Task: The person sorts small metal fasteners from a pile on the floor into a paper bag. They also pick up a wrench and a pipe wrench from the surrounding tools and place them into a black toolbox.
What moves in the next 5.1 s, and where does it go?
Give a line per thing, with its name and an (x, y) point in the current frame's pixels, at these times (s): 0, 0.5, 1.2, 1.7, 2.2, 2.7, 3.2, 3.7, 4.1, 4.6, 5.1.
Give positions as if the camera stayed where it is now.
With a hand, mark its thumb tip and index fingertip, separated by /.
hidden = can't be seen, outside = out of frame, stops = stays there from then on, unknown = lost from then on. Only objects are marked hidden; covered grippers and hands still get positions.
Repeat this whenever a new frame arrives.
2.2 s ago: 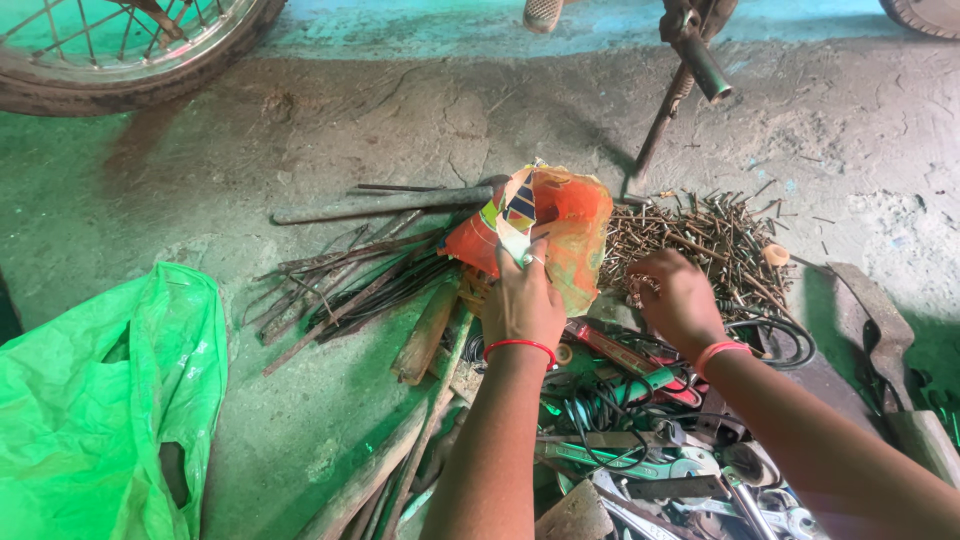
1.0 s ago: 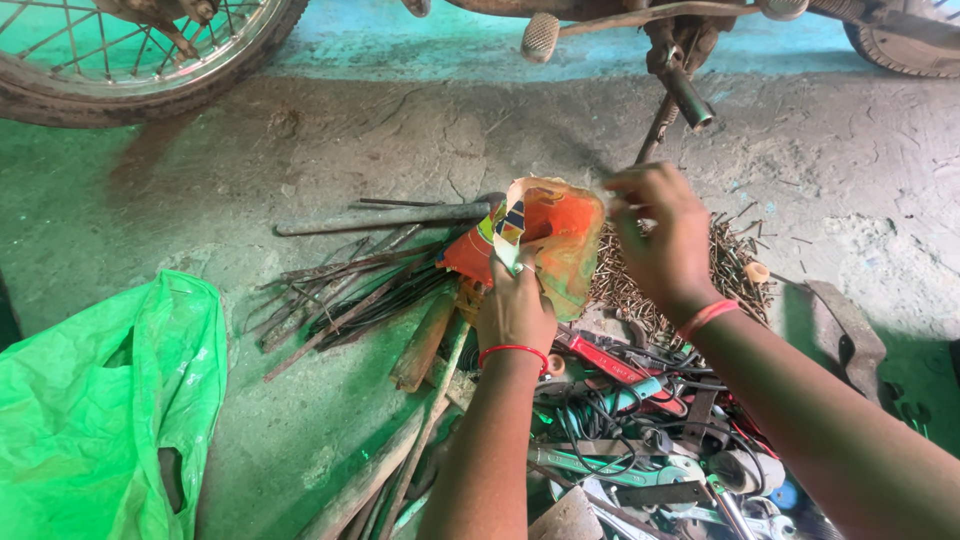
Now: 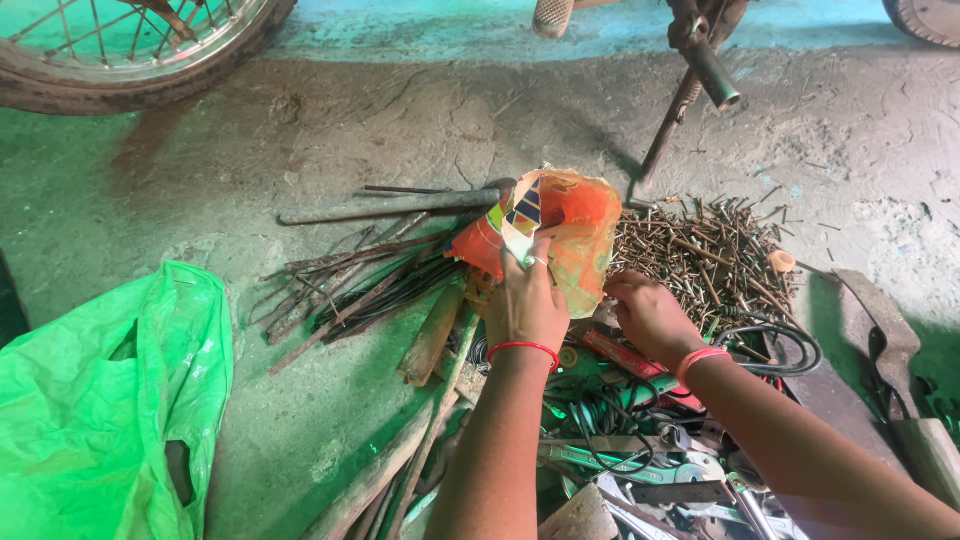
orange paper bag: (549, 235) (550, 239) (547, 232) (536, 237) (544, 245) (548, 258) (552, 241) (564, 217) (566, 189) stops
left hand: (551, 290)/(544, 240) (550, 291)/(543, 242) (542, 287)/(534, 234) (526, 286)/(498, 222) (519, 276)/(484, 222) (541, 315)/(507, 242) (545, 265)/(504, 214) (545, 288)/(533, 257) (532, 256)/(496, 233) (610, 341)/(613, 335) (608, 306)/(611, 295)
right hand: (622, 305)/(606, 291) (631, 313)/(605, 298) (647, 273)/(643, 262) (588, 190)/(584, 172) (581, 312)/(574, 259) (593, 319)/(572, 286) (612, 265)/(585, 256) (619, 257)/(602, 243) (713, 233)/(699, 221) (673, 298)/(661, 289) (664, 290)/(648, 280)

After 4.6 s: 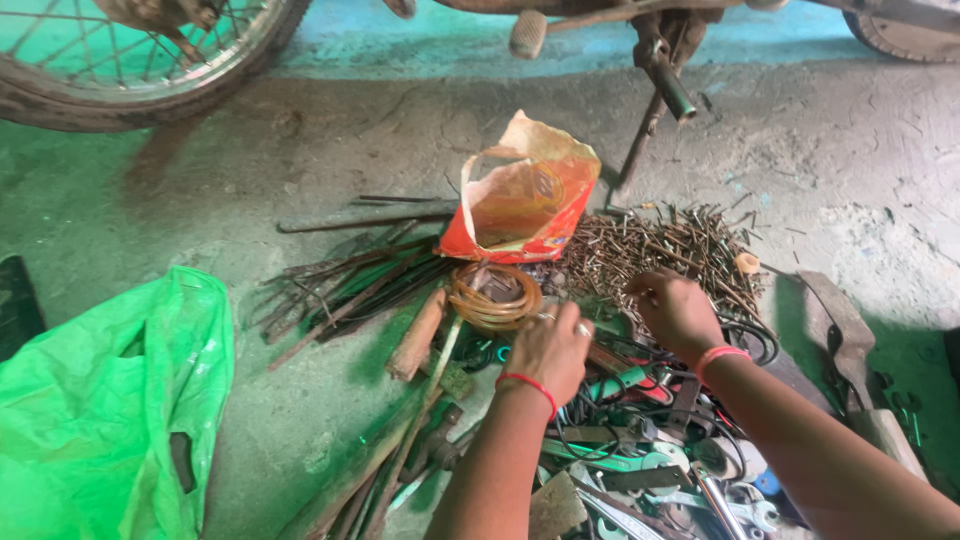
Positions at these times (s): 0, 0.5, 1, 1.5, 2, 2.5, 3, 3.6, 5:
left hand: (577, 339)/(581, 334) (580, 307)/(584, 297) (593, 287)/(595, 278) (589, 290)/(589, 289) (603, 317)/(592, 302) (599, 312)/(590, 307) (596, 298)/(589, 290) (605, 287)/(584, 255) (530, 203)/(525, 196)
right hand: (639, 299)/(629, 291) (631, 291)/(616, 282) (641, 290)/(623, 275) (629, 290)/(627, 282) (628, 287)/(629, 279) (651, 264)/(652, 264) (639, 278)/(635, 277) (611, 271)/(599, 274) (547, 201)/(541, 182)

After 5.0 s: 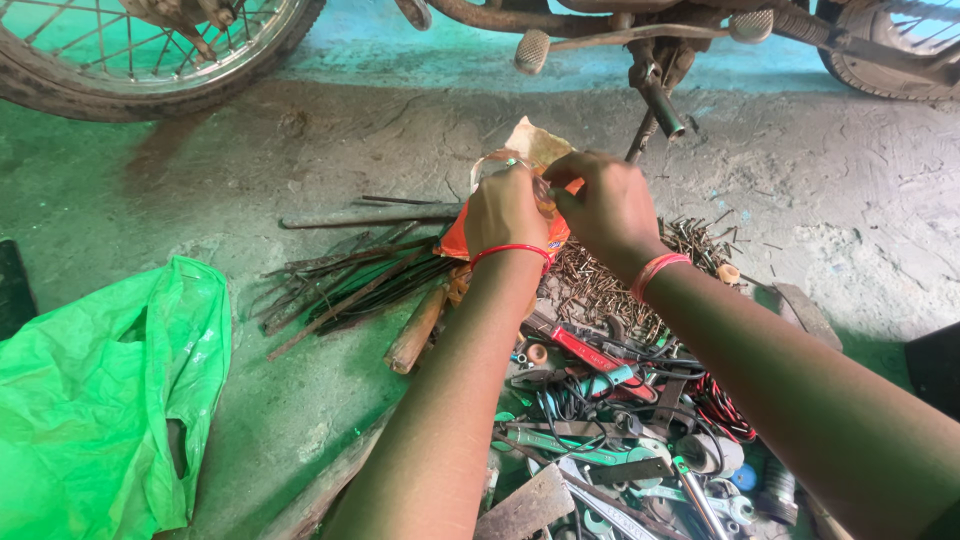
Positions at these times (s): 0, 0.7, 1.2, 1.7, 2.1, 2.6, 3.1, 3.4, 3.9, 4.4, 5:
orange paper bag: (525, 187) (525, 187) (525, 187) (525, 187) (525, 187) (525, 187) (525, 187) (525, 187) (523, 203) (515, 207) (509, 199)
left hand: (539, 197)/(534, 190) (634, 254)/(647, 225) (596, 309)/(596, 302) (602, 299)/(606, 289) (593, 321)/(598, 311) (589, 309)/(592, 301) (610, 278)/(606, 267) (589, 245)/(596, 219) (533, 216)/(514, 215) (534, 243)/(494, 203) (530, 242)/(483, 199)
right hand: (556, 195)/(550, 177) (659, 210)/(654, 198) (645, 281)/(638, 267) (634, 301)/(623, 281) (628, 294)/(626, 286) (632, 283)/(638, 284) (623, 267)/(631, 268) (622, 215)/(626, 208) (572, 192)/(571, 178) (576, 175)/(573, 163) (655, 290)/(656, 269)

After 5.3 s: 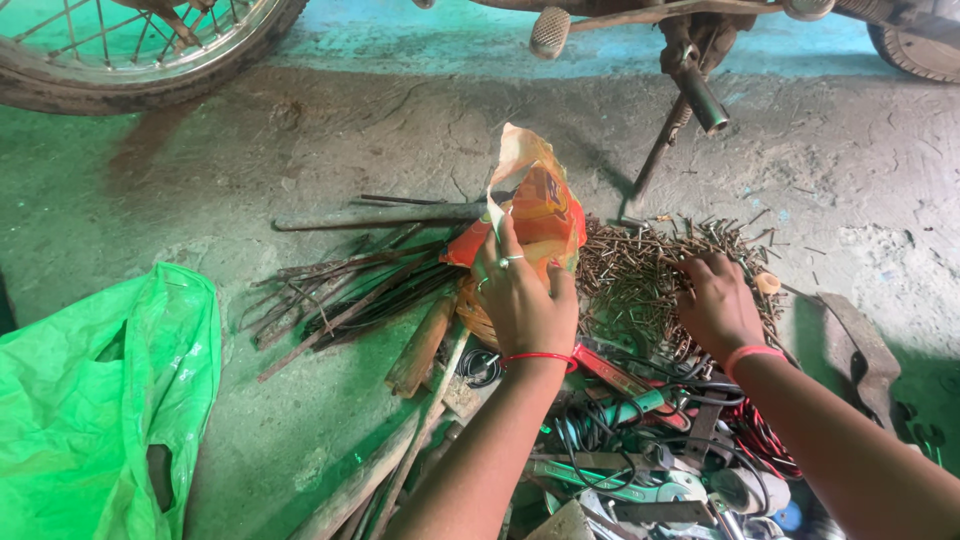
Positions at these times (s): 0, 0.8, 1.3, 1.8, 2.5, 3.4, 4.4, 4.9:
orange paper bag: (525, 210) (523, 218) (525, 220) (532, 231) (537, 225) (529, 219) (533, 226) (535, 231)
long rusty nail: hidden hidden hidden hidden hidden hidden (671, 251) (607, 199)
left hand: (555, 262)/(501, 215) (553, 270)/(506, 221) (552, 274)/(507, 223) (563, 286)/(495, 226) (559, 279)/(491, 220) (563, 276)/(499, 217) (561, 280)/(499, 223) (562, 286)/(494, 225)
right hand: (683, 293)/(679, 262) (632, 295)/(620, 283) (652, 261)/(644, 256) (604, 189)/(594, 175) (657, 208)/(653, 195) (634, 295)/(631, 284) (678, 256)/(671, 254) (637, 191)/(625, 182)

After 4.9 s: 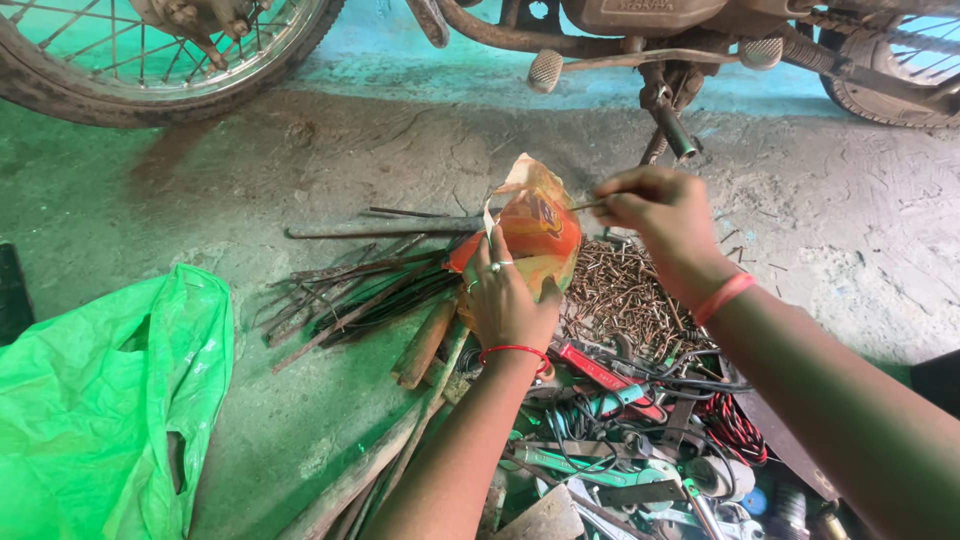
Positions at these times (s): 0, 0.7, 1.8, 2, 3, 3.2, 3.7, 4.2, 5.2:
teal soldering iron with black cord: (615, 399) (615, 399) (615, 399) (615, 399) (615, 399) (615, 399) (615, 399) (615, 399) (636, 395)
left hand: (549, 282)/(490, 226) (547, 280)/(488, 225) (552, 278)/(500, 219) (553, 279)/(500, 220) (548, 282)/(492, 225) (548, 285)/(489, 228) (548, 285)/(499, 232) (652, 358)/(629, 315) (655, 381)/(618, 342)
right hand: (613, 199)/(603, 192) (613, 197)/(606, 186) (594, 305)/(593, 293) (594, 309)/(590, 285) (613, 194)/(598, 181) (568, 225)/(557, 213) (652, 230)/(643, 214) (730, 328)/(731, 313) (718, 349)/(723, 338)

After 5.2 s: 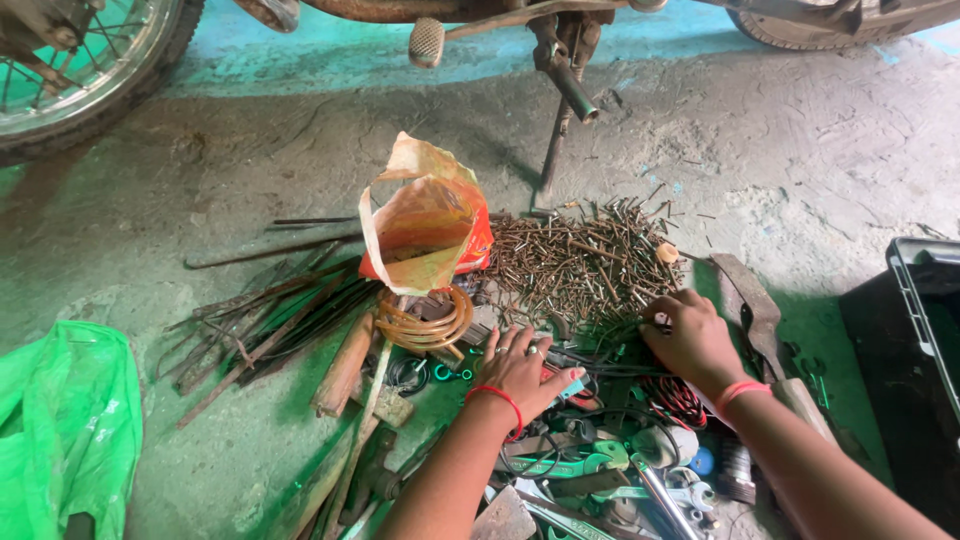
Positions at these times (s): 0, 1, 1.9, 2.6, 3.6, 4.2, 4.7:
large shiny open-ended wrench: (558, 465) (558, 465) (506, 468) (535, 363) (567, 304) (574, 337) (556, 314)
teal soldering iron with black cord: (567, 390) (517, 354) (512, 354) (509, 381) hidden hidden hidden
left hand: (582, 374)/(547, 334) (478, 374)/(470, 368) (489, 364)/(468, 341) (473, 310)/(485, 339) (527, 237)/(515, 216) (528, 235)/(548, 248) (524, 238)/(536, 273)
right hand: (645, 327)/(649, 314) (514, 457)/(514, 432) (519, 472)/(527, 470) (561, 383)/(560, 377) (592, 320)/(601, 359) (588, 373)/(598, 405) (582, 368)/(588, 365)

